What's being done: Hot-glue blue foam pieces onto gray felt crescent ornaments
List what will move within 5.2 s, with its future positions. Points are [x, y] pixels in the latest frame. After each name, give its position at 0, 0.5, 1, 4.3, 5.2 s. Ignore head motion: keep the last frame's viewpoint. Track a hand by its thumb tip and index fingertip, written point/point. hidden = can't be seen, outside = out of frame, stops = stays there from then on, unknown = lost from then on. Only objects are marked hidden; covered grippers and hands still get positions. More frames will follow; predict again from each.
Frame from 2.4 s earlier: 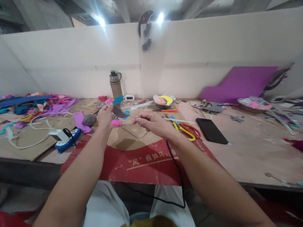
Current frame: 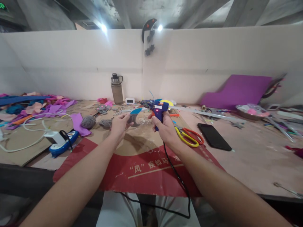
gray felt crescent with blue foam piece and yarn strand: [134, 117] [137, 114] [137, 115] [137, 112] [139, 113]
blue hot glue gun: [158, 110] [156, 112] [153, 113] hidden [149, 125]
left hand: [132, 114]/[130, 115] [136, 111]/[134, 112] [135, 111]/[134, 112] [134, 109]/[132, 111] [135, 111]/[136, 111]

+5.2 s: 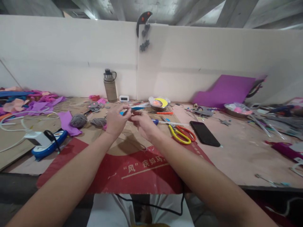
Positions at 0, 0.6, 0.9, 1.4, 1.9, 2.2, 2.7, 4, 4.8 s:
gray felt crescent with blue foam piece and yarn strand: [134, 111] [134, 111] [133, 112] [136, 111] [137, 111] [137, 111] [140, 111] [139, 115] [134, 111]
left hand: [129, 109]/[130, 109] [130, 107]/[131, 107] [130, 106]/[131, 108] [133, 107]/[130, 109] [133, 108]/[130, 110] [133, 108]/[131, 109] [134, 108]/[134, 108] [140, 111]/[139, 112] [131, 107]/[128, 109]
right hand: [131, 118]/[133, 113] [140, 109]/[141, 111] [140, 111]/[141, 112] [143, 108]/[144, 110] [142, 109]/[142, 110] [142, 109]/[143, 110] [144, 108]/[150, 110] [139, 111]/[140, 113] [139, 114]/[139, 113]

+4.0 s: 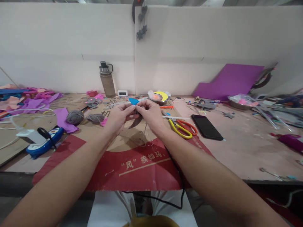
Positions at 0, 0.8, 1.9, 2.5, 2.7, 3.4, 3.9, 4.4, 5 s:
gray felt crescent with blue foam piece and yarn strand: [136, 110] [131, 106] [124, 103] [125, 105] [127, 107] stops
blue hot glue gun: hidden hidden [150, 115] [158, 97] [154, 99] [148, 103] stops
left hand: [136, 106]/[136, 107] [127, 101]/[124, 104] [116, 99]/[115, 100] [118, 102]/[116, 104] [121, 103]/[118, 105] [123, 105]/[121, 107] stops
right hand: [135, 106]/[137, 108] [136, 108]/[136, 108] [149, 121]/[153, 122] [151, 106]/[153, 102] [148, 108]/[150, 103] [143, 112]/[143, 100] [142, 114]/[141, 103] [142, 114]/[141, 107] [144, 113]/[144, 100]

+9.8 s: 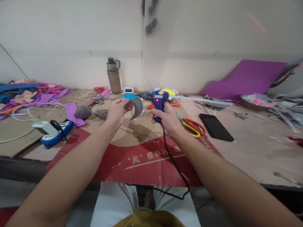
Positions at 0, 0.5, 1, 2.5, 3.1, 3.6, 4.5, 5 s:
blue hot glue gun: [159, 99] [156, 102] [158, 100] [154, 103] [155, 102] [161, 100] [158, 109] [162, 114]
right hand: [152, 109]/[154, 103] [150, 112]/[152, 105] [152, 110]/[153, 102] [151, 112]/[150, 100] [151, 112]/[153, 97] [157, 108]/[157, 105] [154, 113]/[157, 114] [144, 109]/[148, 109]

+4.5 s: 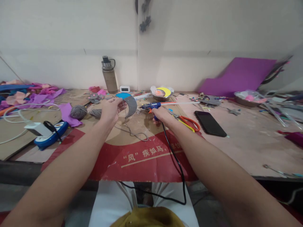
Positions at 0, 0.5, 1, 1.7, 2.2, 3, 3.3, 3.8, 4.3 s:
gray felt crescent with blue foam piece and yarn strand: [130, 102] [131, 101] [129, 99] [130, 99] [132, 103] [135, 103] [135, 103] [136, 102] [134, 101]
left hand: [123, 98]/[121, 100] [125, 98]/[123, 101] [125, 98]/[122, 101] [125, 99]/[124, 100] [127, 100]/[125, 101] [128, 101]/[127, 103] [129, 100]/[127, 103] [131, 96]/[128, 100] [131, 99]/[129, 101]
right hand: [150, 111]/[152, 112] [139, 108]/[144, 108] [121, 112]/[127, 108] [121, 111]/[127, 106] [134, 99]/[135, 100] [141, 96]/[140, 98] [139, 96]/[137, 99] stops

